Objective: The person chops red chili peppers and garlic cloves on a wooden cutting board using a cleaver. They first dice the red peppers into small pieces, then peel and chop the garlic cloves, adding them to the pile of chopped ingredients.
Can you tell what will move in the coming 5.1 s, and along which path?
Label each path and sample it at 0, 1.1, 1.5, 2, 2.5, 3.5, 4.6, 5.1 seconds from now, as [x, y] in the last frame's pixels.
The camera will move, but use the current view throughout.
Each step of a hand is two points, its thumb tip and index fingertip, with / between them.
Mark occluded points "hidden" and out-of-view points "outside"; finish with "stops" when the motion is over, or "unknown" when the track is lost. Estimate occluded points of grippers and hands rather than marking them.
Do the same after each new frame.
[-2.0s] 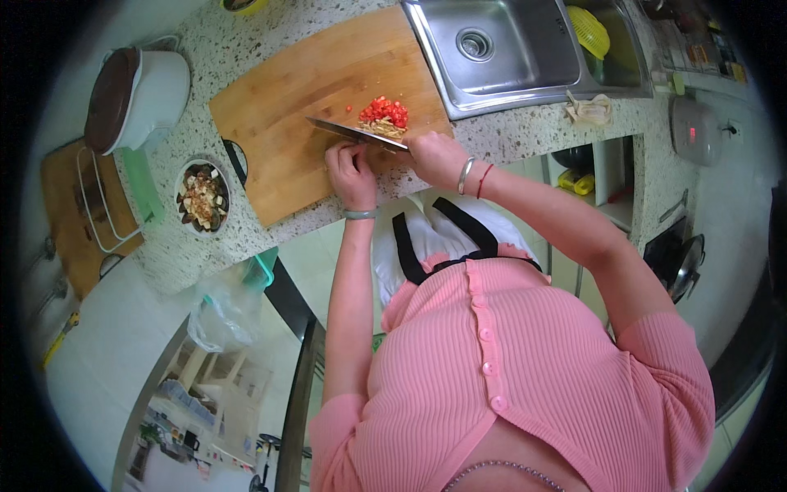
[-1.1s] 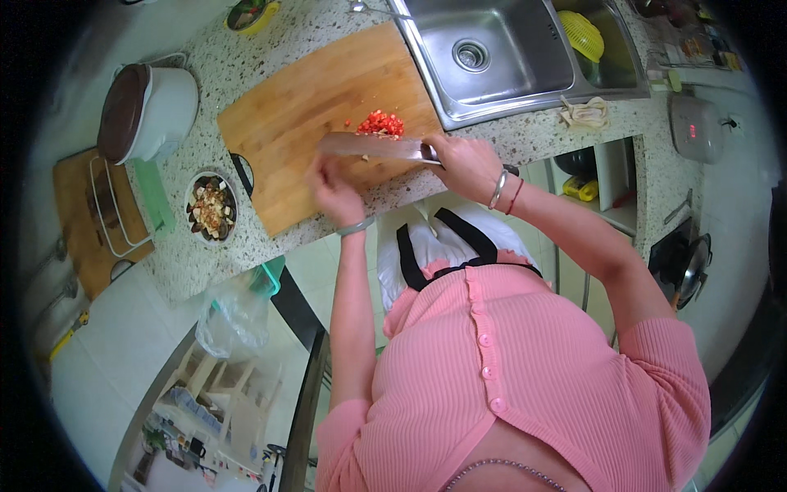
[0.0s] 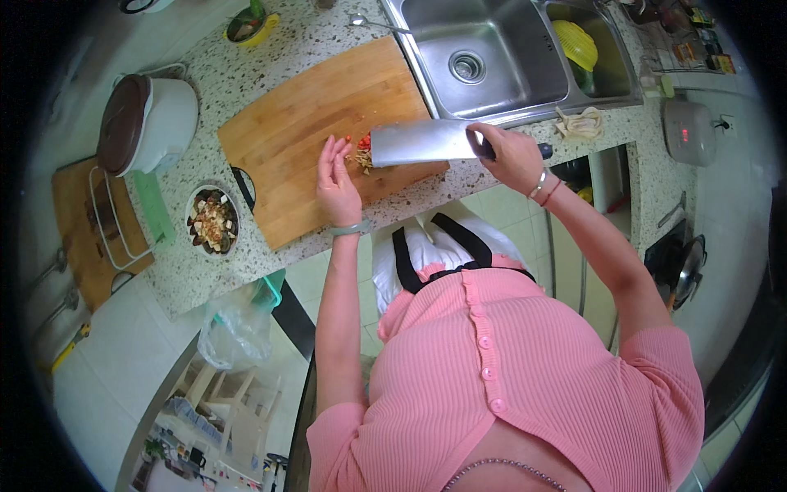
steel cleaver with black handle: [424, 141] [360, 99] [353, 99] [337, 92] [337, 92] hidden hidden hidden
left hand: [346, 154]/[339, 136] [351, 165]/[344, 147] [341, 155]/[324, 143] [333, 151]/[324, 134] [373, 334]/[364, 312] [499, 394]/[494, 392] [503, 367]/[498, 366] [462, 354]/[459, 351]
right hand: [480, 154]/[473, 130] [404, 115]/[387, 86] [397, 119]/[385, 93] [361, 141]/[337, 123] [338, 252]/[335, 260] [487, 415]/[488, 410] [483, 380]/[483, 376] [437, 360]/[432, 356]

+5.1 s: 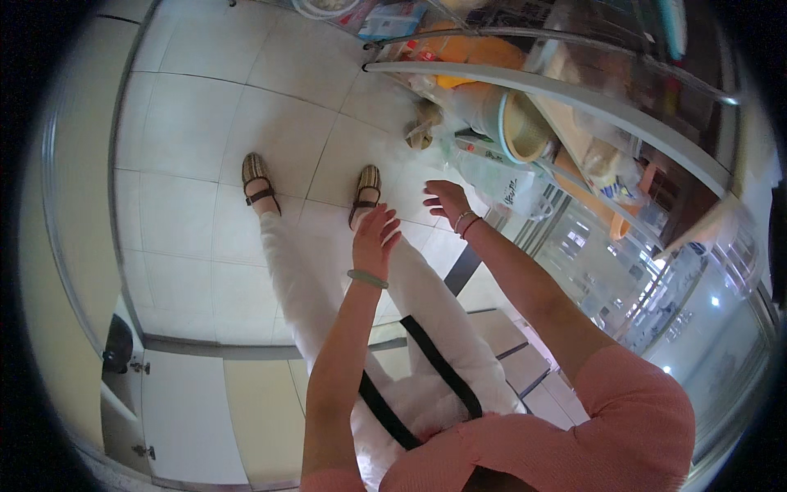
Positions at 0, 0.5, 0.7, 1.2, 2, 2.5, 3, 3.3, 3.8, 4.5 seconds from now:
clear plastic bag of potatoes: [422, 125] [422, 125] [432, 132] [422, 123] [428, 122] [423, 112] [413, 112] stops
left hand: [383, 214]/[383, 205] [414, 162]/[404, 145] [415, 137]/[413, 137] [451, 122]/[450, 120] [450, 165]/[446, 157] [408, 159]/[399, 151] [335, 120]/[336, 118] [323, 107]/[327, 104] [322, 98]/[328, 95] [323, 93]/[332, 89]
right hand: [428, 182]/[426, 183] [459, 149]/[457, 152] [494, 149]/[493, 149] [489, 152]/[490, 150] [497, 129]/[497, 124] [464, 134]/[471, 124] [342, 10]/[346, 11] outside outside outside

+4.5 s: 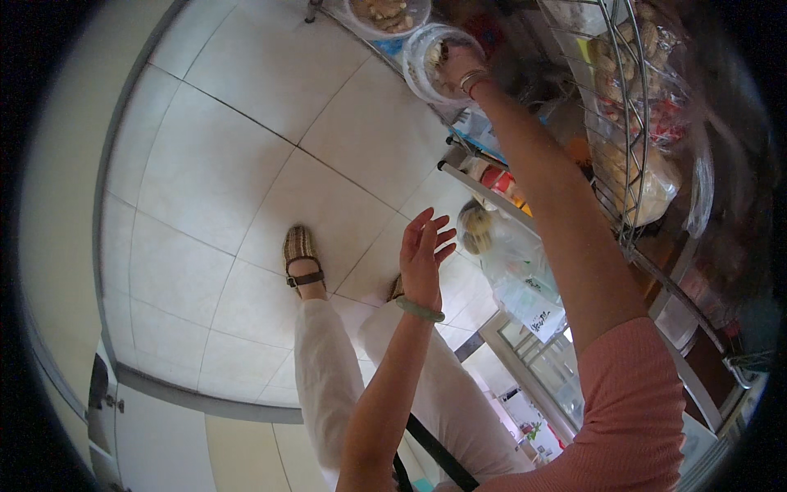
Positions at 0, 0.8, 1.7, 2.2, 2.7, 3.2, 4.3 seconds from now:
small white garlic bulb: hidden hidden [424, 359] outside outside outside hidden
small white garlic bulb: hidden hidden [380, 330] outside outside outside hidden
left hand: [431, 222]/[434, 211] [428, 219]/[430, 206] [317, 356]/[349, 295] outside outside outside outside
right hand: [452, 59]/[452, 53] [462, 74]/[469, 66] [394, 345]/[389, 316] outside outside outside outside

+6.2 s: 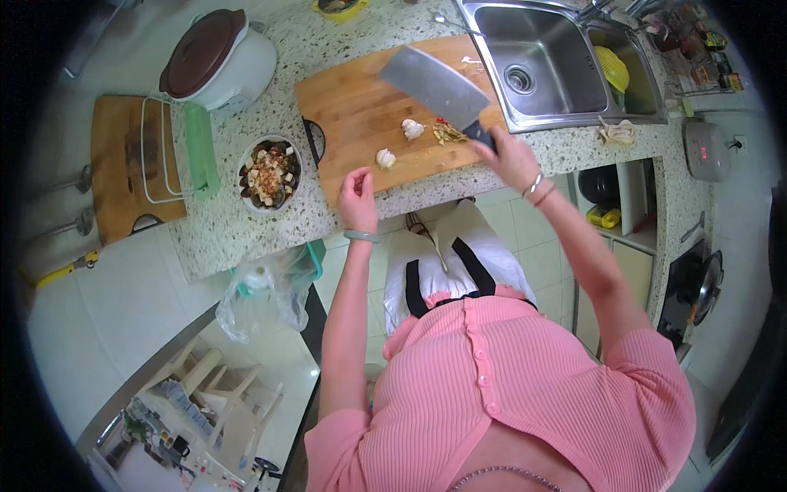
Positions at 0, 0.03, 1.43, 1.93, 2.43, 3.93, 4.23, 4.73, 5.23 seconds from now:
steel cleaver with black handle: [440, 90] [446, 83] [447, 71] stops
small white garlic bulb: [412, 129] [412, 129] [395, 142] [389, 147] [395, 148] stops
left hand: [366, 176]/[364, 172] [371, 172]/[369, 168] [387, 138]/[385, 135] [387, 144]/[386, 142] [382, 144]/[387, 150] [382, 147]/[382, 150] [387, 148]/[391, 141] [395, 148]/[397, 148] [389, 148]/[391, 149]
right hand: [468, 152]/[487, 146] [473, 140]/[493, 134] [404, 144]/[399, 135] [398, 139]/[396, 142] [402, 136]/[398, 139] [412, 135]/[405, 138] [411, 134]/[404, 134] [405, 138]/[401, 135] [404, 137]/[400, 138]

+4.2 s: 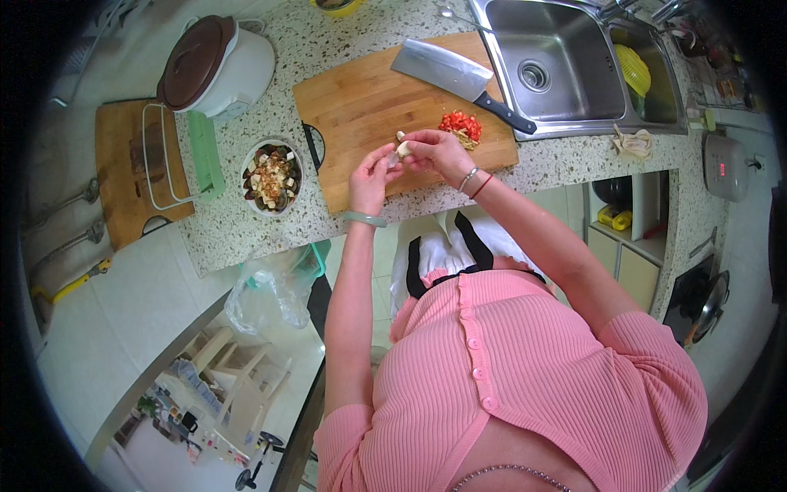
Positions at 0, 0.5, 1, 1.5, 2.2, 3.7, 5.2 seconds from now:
small white garlic bulb: [403, 149] [403, 150] [399, 152] [416, 142] [426, 146] stops
small white garlic bulb: hidden hidden hidden [383, 163] [381, 158] [382, 152] [392, 139]
papery garlic skins: [390, 161] [379, 166] [374, 166] [361, 175] [364, 170] [362, 170] [371, 157]
left hand: [385, 154]/[389, 146] [393, 154]/[395, 154] [387, 154]/[389, 154] [371, 166]/[372, 163] [375, 158]/[374, 161] [371, 158]/[365, 159] [366, 161]/[366, 146]
right hand: [409, 140]/[403, 139] [403, 144]/[400, 140] [402, 143]/[398, 143] [413, 144]/[412, 137] [390, 163]/[392, 156] [387, 155]/[391, 150] [396, 144]/[390, 136]

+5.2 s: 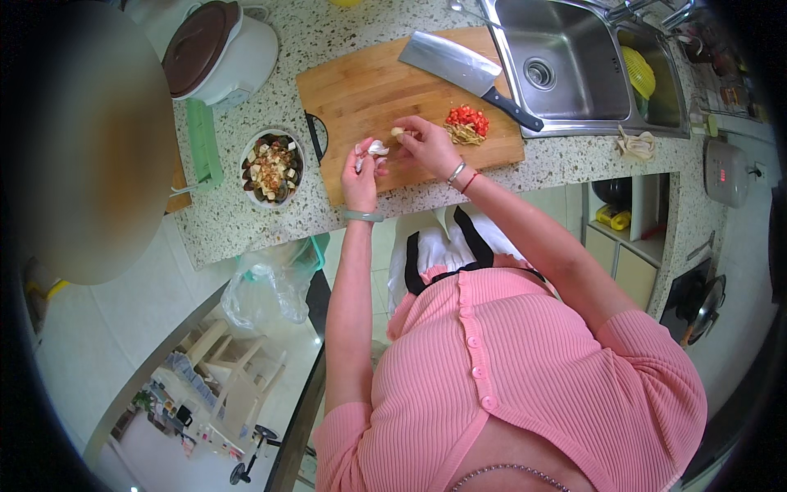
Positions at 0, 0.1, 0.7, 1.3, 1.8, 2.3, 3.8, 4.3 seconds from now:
steel cleaver with black handle: [456, 65] [456, 65] [456, 65] [456, 65] [457, 60] [449, 67] [445, 126] [439, 133]
small white garlic bulb: [397, 132] [403, 129] [413, 126] [413, 126] [413, 126] [413, 126] hidden hidden
papery garlic skins: [375, 149] [374, 150] [297, 223] hidden hidden hidden hidden hidden
left hand: [370, 153]/[370, 138] [368, 153]/[369, 140] [284, 226]/[287, 215] [261, 273]/[260, 267] [238, 269]/[232, 267] [432, 147]/[423, 129] [449, 148]/[439, 140] [444, 145]/[438, 143]
right hand: [402, 137]/[395, 128] [407, 137]/[399, 123] [299, 223]/[298, 214] [281, 264]/[278, 259] [459, 103]/[462, 91] [495, 108]/[485, 84] [483, 155]/[487, 156] [480, 157]/[485, 158]

